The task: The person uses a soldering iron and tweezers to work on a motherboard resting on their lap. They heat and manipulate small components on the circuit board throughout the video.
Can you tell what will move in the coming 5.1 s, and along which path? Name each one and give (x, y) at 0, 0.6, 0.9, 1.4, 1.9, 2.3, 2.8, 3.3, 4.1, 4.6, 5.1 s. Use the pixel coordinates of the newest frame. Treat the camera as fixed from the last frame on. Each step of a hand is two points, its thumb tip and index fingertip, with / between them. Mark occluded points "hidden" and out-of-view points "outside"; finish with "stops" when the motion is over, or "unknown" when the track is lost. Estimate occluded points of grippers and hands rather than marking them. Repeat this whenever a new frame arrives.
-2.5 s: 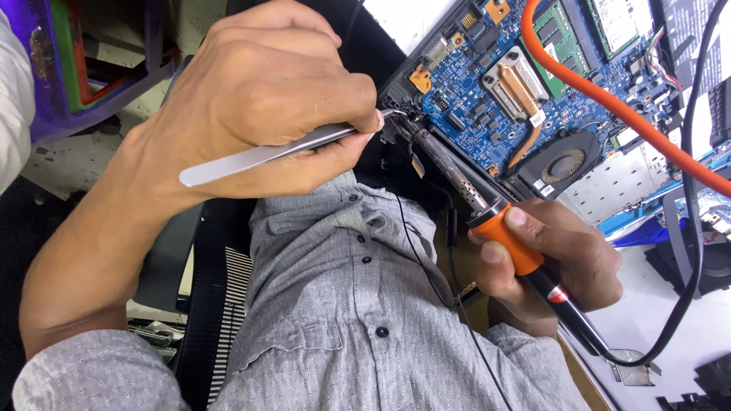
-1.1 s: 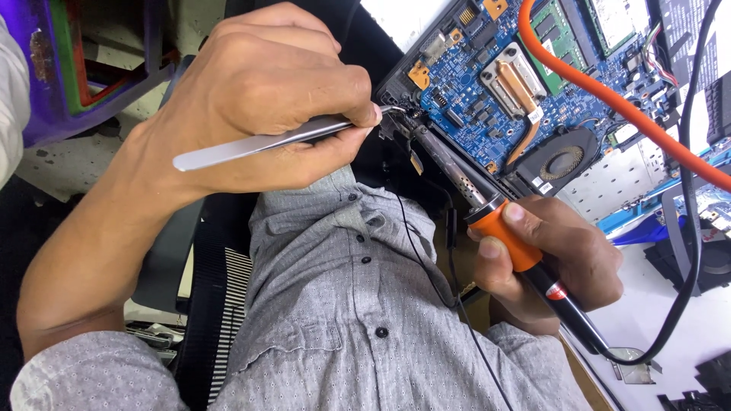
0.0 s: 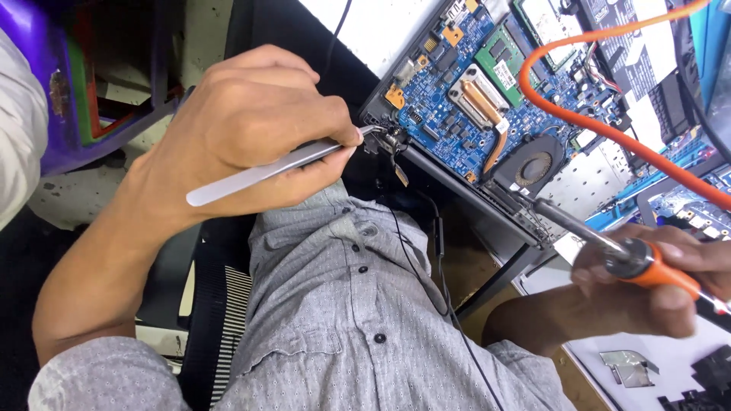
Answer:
silver tweezers: (286, 163) (239, 132) (260, 116) (253, 86) (254, 71) (253, 72) (254, 71) (255, 72) (254, 75) (256, 79) (257, 85)
orange-handled soldering iron: (640, 263) (684, 265) (627, 255) (527, 168) (521, 174) (524, 174) (520, 171) (523, 174) (524, 172) (522, 170) (518, 168)
left hand: (351, 137)/(341, 141) (338, 129)/(329, 132) (347, 121)/(342, 122) (343, 103)/(339, 104) (346, 89)/(342, 90) (346, 87)/(341, 90) (345, 86)/(341, 88) (344, 89)/(342, 87) (345, 95)/(341, 89) (346, 100)/(342, 93) (346, 104)/(343, 98)
right hand: (682, 291)/(676, 269) (715, 294)/(641, 271) (656, 262)/(625, 255) (551, 170)/(527, 155) (546, 175)/(525, 159) (552, 176)/(532, 160) (544, 174)/(528, 158) (548, 175)/(529, 161) (547, 173)/(526, 156) stops

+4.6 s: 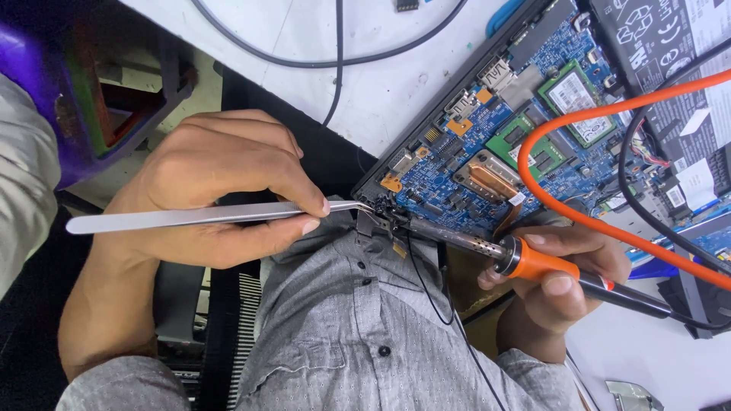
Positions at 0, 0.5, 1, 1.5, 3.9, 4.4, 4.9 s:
silver tweezers: (223, 213) (225, 217) (220, 221) (242, 235) (285, 243) (289, 250) (286, 283)
orange-handled soldering iron: (525, 260) (521, 258) (604, 317) outside hidden hidden hidden
left hand: (323, 219)/(319, 212) (324, 219)/(320, 215) (320, 232)/(312, 217) (314, 252)/(320, 239) (346, 255)/(359, 240) (359, 255)/(362, 248) (358, 268)/(346, 276)
right hand: (550, 274)/(531, 236) (547, 274)/(530, 239) (630, 337)/(621, 303) outside unknown

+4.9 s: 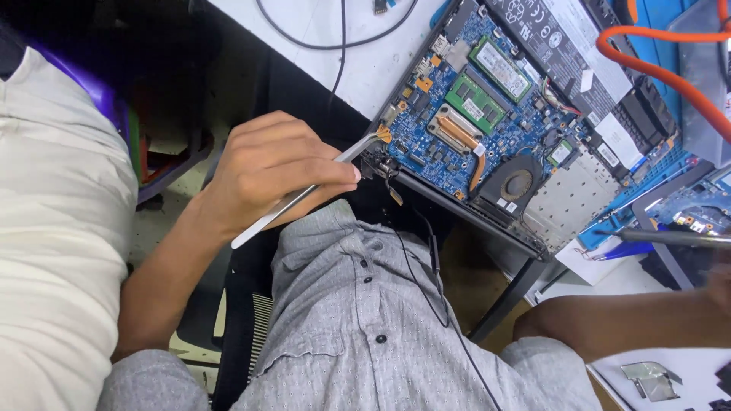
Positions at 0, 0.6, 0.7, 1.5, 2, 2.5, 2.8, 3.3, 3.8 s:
silver tweezers: (306, 190) (317, 173) stops
orange-handled soldering iron: hidden (500, 188) (497, 187) (483, 191) (480, 192) (479, 193) (479, 192) stops
left hand: (360, 181)/(352, 179) (368, 183)/(364, 163) stops

